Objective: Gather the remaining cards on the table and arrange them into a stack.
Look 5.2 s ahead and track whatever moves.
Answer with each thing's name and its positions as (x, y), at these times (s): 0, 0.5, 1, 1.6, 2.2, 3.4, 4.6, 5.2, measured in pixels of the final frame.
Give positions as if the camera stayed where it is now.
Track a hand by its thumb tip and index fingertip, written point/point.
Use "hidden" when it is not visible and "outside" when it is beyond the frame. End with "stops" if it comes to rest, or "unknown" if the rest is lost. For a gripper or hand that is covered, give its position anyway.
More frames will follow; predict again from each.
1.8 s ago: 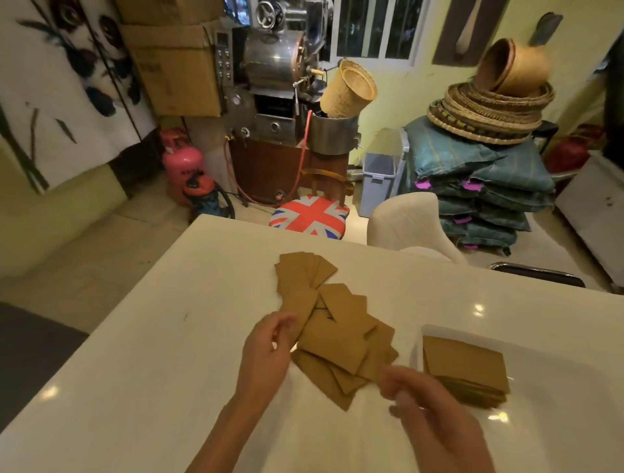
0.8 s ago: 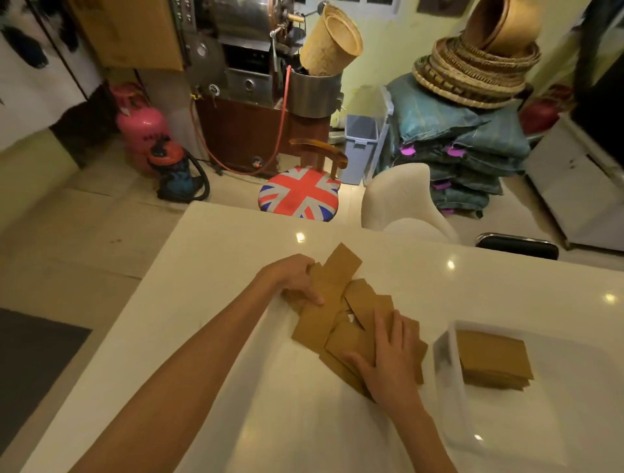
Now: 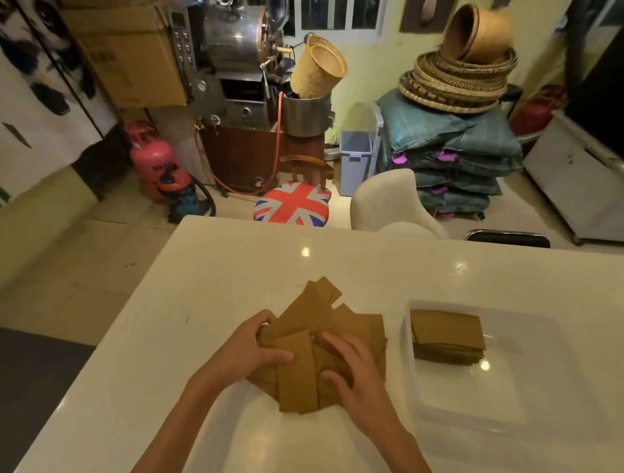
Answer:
stack of brown cards: (300, 363) (278, 385) (270, 444) (288, 447) (349, 445) (326, 445) (338, 450) (343, 438)
left hand: (299, 355)/(283, 334) (267, 407)/(270, 373) (273, 465)/(270, 430) outside/(270, 425) outside/(338, 430) outside/(331, 430) (304, 421)/(301, 402) (316, 412)/(329, 409)
right hand: (324, 369)/(322, 332) (325, 383)/(312, 364) (349, 399)/(344, 373) (320, 427)/(305, 397) outside/(415, 428) outside/(344, 431) (372, 436)/(371, 419) (341, 461)/(350, 423)

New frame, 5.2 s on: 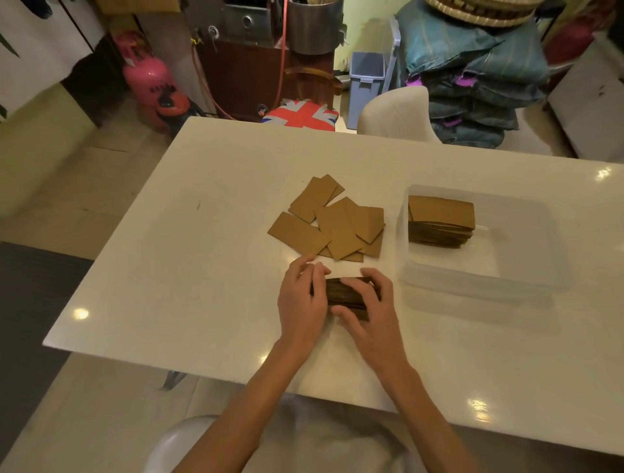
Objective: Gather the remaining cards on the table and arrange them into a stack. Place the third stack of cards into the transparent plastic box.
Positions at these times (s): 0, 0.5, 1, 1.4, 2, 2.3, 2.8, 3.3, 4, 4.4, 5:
stack of brown cards: (339, 295) (336, 288) (339, 291) (339, 289) (334, 273) (338, 274) (333, 261) (320, 272) (376, 295) (399, 267) (462, 241)
left hand: (317, 265)/(328, 268) (330, 299)/(328, 275) (334, 300)/(332, 269) (341, 299)/(334, 262) (353, 271)/(329, 232) (322, 247)/(340, 236) (345, 240)/(364, 251) (316, 274)/(311, 256) (359, 309)/(376, 282) (383, 287)/(395, 248) (412, 219)/(426, 179)
right hand: (337, 303)/(346, 276) (348, 302)/(358, 268) (356, 308)/(364, 270) (347, 307)/(353, 265) (313, 305)/(335, 265) (311, 296)/(330, 242) (308, 288)/(324, 233) (314, 315)/(343, 234) (392, 313)/(388, 286) (410, 294)/(422, 249) (478, 254)/(481, 240)

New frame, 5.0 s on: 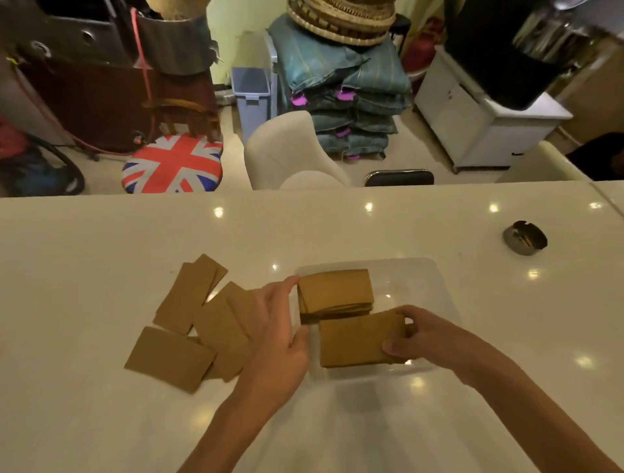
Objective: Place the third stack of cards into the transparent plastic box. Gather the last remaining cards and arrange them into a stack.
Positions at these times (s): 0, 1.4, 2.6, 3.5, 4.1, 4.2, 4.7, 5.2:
stack of brown cards: (362, 338) (331, 355) (344, 357) stops
stack of brown cards: (200, 327) (200, 327) (207, 359) (201, 354) (214, 373) (203, 393) (200, 462) (176, 441)
left hand: (303, 324)/(308, 276) (302, 327)/(310, 286) (114, 313)/(114, 286) (201, 344)/(192, 322) (232, 372)/(228, 326) (217, 393)/(219, 351) (223, 468)/(209, 416) (185, 458)/(163, 413)
right hand: (381, 349)/(382, 322) (328, 362)/(322, 332) (214, 396)/(214, 370) (207, 398)/(227, 331) (222, 401)/(244, 338) (209, 431)/(233, 354) (236, 436)/(210, 428) (251, 402)/(211, 371)

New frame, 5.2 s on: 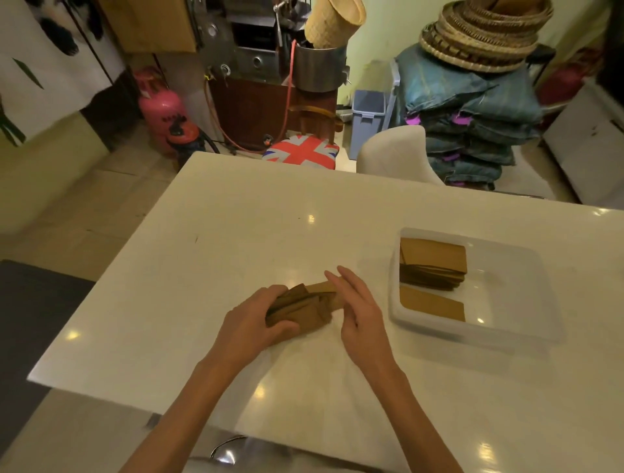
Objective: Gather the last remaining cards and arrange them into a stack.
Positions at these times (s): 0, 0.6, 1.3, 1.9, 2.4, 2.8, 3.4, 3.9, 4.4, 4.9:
stack of brown cards: (299, 309) (291, 311) (229, 301) (339, 322) (337, 326) (340, 327) (337, 325) (329, 277) (326, 274) (323, 302)
left hand: (301, 324)/(292, 293) (304, 324)/(291, 302) (239, 317)/(232, 287) (346, 324)/(349, 290) (333, 327)/(329, 299) (312, 302)/(316, 289) (303, 300)/(317, 293) (353, 271)/(338, 216) (292, 235)/(321, 235) (299, 275)/(298, 275)
right hand: (351, 308)/(332, 271) (296, 315)/(296, 288) (290, 316)/(290, 287) (346, 305)/(347, 307) (354, 307)/(354, 307) (365, 306)/(362, 292) (339, 322)/(354, 289) (337, 286)/(326, 272) (363, 281)/(372, 235) (345, 284)/(349, 273)

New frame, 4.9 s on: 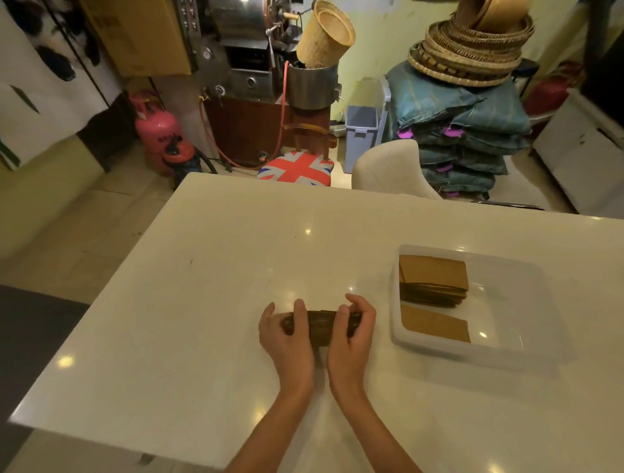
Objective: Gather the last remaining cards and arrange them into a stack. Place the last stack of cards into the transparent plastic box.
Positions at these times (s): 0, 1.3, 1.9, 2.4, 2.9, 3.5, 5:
stack of brown cards: (321, 327) (329, 327) (328, 326) (326, 329) (437, 266) (445, 313) (442, 331)
left hand: (296, 299)/(295, 298) (299, 302)/(304, 283) (310, 310)/(317, 306) (309, 341)/(314, 308) (420, 268)/(424, 224) (426, 313)/(435, 254) (439, 320)/(441, 315)
right hand: (343, 306)/(347, 295) (358, 311)/(371, 287) (338, 335)/(339, 304) (339, 354)/(333, 307) (454, 272)/(456, 262) (459, 324)/(465, 312) (458, 254)/(447, 274)

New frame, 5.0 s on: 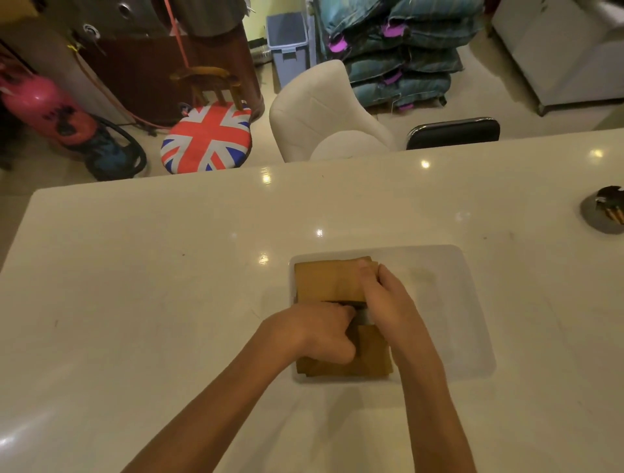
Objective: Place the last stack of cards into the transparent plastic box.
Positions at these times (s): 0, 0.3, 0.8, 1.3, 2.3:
stack of brown cards: (353, 355) (354, 353) (346, 356) (351, 353) (314, 343)
transparent plastic box: (392, 314) (392, 314) (392, 314) (392, 314) (349, 307)
left hand: (345, 348)/(356, 327) (347, 350)/(355, 331) (352, 360)/(361, 333) (335, 353)/(344, 338) (295, 382)/(263, 337)
right hand: (359, 259)/(359, 274) (385, 275)/(403, 266) (357, 327)/(376, 321) (417, 318)/(424, 294) (424, 364)/(434, 327)

